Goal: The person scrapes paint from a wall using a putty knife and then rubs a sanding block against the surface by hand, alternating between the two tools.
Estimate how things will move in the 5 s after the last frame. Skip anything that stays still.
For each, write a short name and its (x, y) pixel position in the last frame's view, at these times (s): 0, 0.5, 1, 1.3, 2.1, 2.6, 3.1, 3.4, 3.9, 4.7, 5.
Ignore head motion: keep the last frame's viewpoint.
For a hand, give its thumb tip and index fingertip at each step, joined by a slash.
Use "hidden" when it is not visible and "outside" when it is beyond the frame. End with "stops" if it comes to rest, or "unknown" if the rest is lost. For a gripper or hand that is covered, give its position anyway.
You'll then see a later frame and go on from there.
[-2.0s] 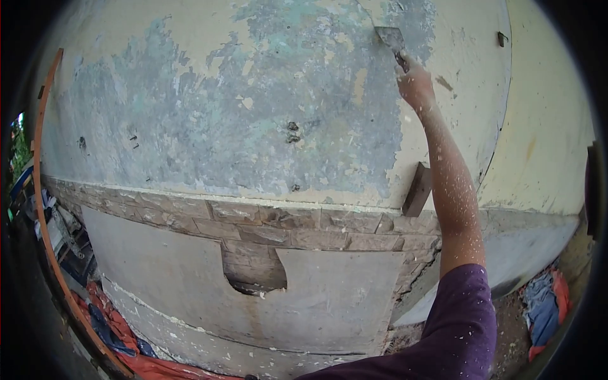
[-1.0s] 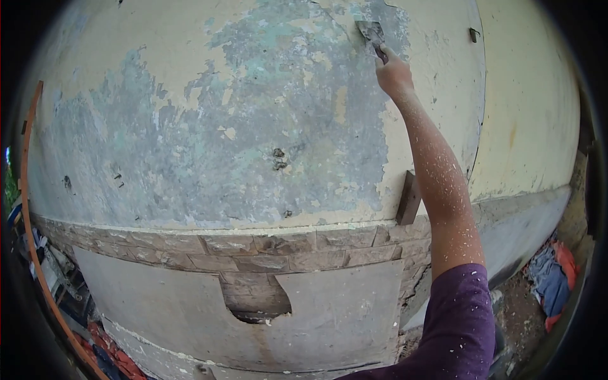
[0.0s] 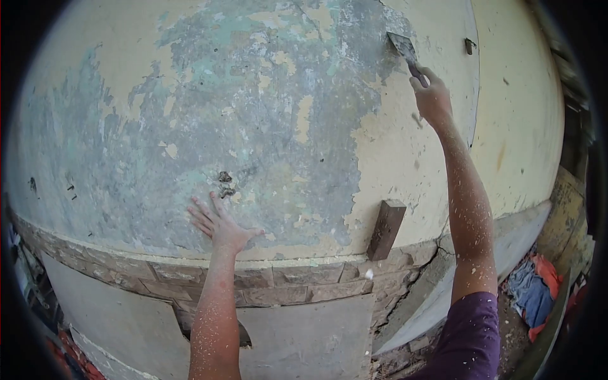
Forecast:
metal putty knife with dark red handle: (410, 58) (397, 42) (399, 128) (366, 212) (355, 245) (353, 266) (356, 255) (358, 253) (354, 278) (320, 242) (303, 236)
left hand: (258, 231)/(207, 192) (259, 230)/(208, 191) (257, 228)/(210, 190) (258, 229)/(210, 190) (258, 227)/(211, 191) (257, 227)/(211, 190) (257, 226)/(210, 191) (256, 226)/(210, 191) (258, 226)/(212, 191) (259, 226)/(212, 191) (251, 220)/(218, 189)
right hand: (413, 66)/(417, 54) (401, 62)/(404, 49) (397, 151)/(405, 137) (365, 225)/(375, 206) (348, 263)/(358, 250) (347, 278)/(356, 267) (345, 278)/(355, 267) (343, 275)/(354, 264) (360, 290)/(367, 280) (335, 235)/(345, 231) (315, 237)/(326, 235)

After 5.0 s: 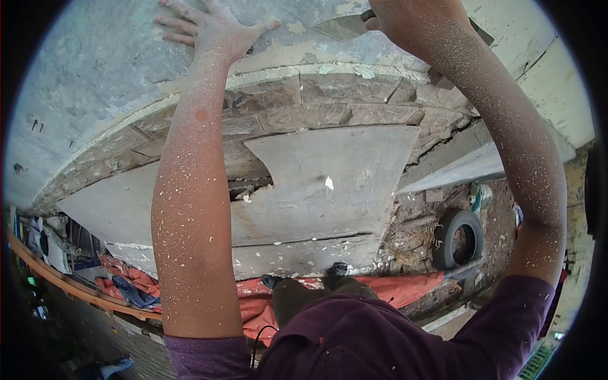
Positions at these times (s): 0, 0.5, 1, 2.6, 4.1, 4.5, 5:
metal putty knife with dark red handle: (359, 22) (309, 20) hidden hidden (339, 133) (393, 348) (494, 365)
right hand: (383, 24)/(399, 27) (324, 19)/(341, 20) (284, 31)/(303, 25) (332, 77)/(362, 69) (335, 161)/(349, 156) (372, 372)/(360, 360) outside

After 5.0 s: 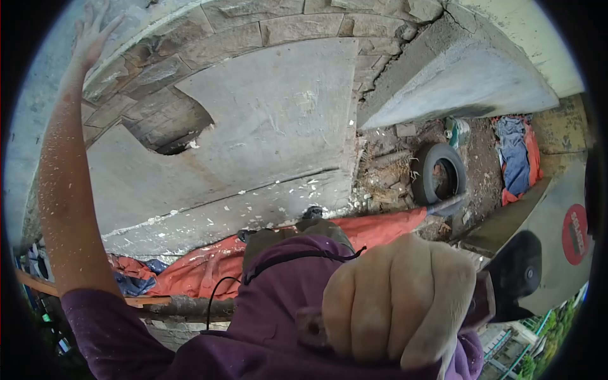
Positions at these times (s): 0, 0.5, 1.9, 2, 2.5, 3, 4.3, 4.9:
metal putty knife with dark red handle: (499, 290) (431, 285) hidden hidden hidden hidden hidden hidden
left hand: (107, 38)/(113, 8) (128, 14)/outside outside stops
right hand: (478, 350)/(414, 366) (372, 358)/(344, 344) unknown

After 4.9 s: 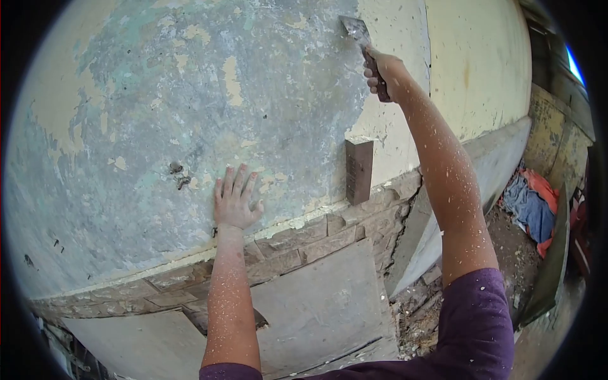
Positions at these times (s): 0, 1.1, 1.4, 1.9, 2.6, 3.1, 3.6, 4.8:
metal putty knife with dark red handle: (366, 47) (361, 7) (407, 63) (420, 134) (401, 43) (401, 111) (397, 31) outside
right hand: (367, 46)/(367, 63) (361, 2)/(365, 19) (405, 41)/(403, 51) (420, 149)/(425, 134) (403, 56)/(402, 46) (409, 128)/(408, 113) (402, 41)/(401, 33) (390, 1)/outside

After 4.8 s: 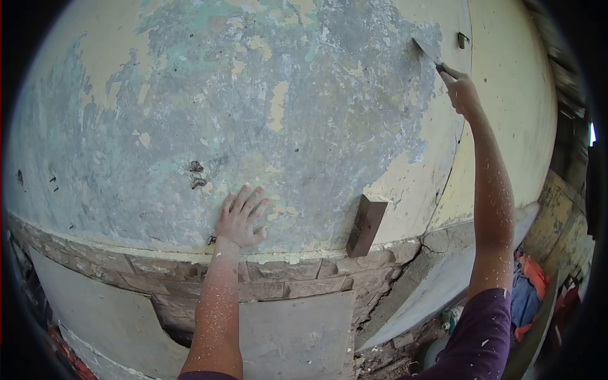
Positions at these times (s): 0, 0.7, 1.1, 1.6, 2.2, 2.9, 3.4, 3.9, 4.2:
metal putty knife with dark red handle: (436, 62) (403, 241) (395, 216) (405, 210) (404, 181) (405, 185) (411, 178) (410, 189) (411, 204)
right hand: (441, 73)/(441, 69) (400, 253)/(405, 241) (392, 232)/(398, 218) (409, 221)/(409, 206) (419, 191)/(407, 183) (412, 194)/(403, 183) (407, 193)/(411, 180) (406, 206)/(409, 193) (409, 217)/(411, 206)

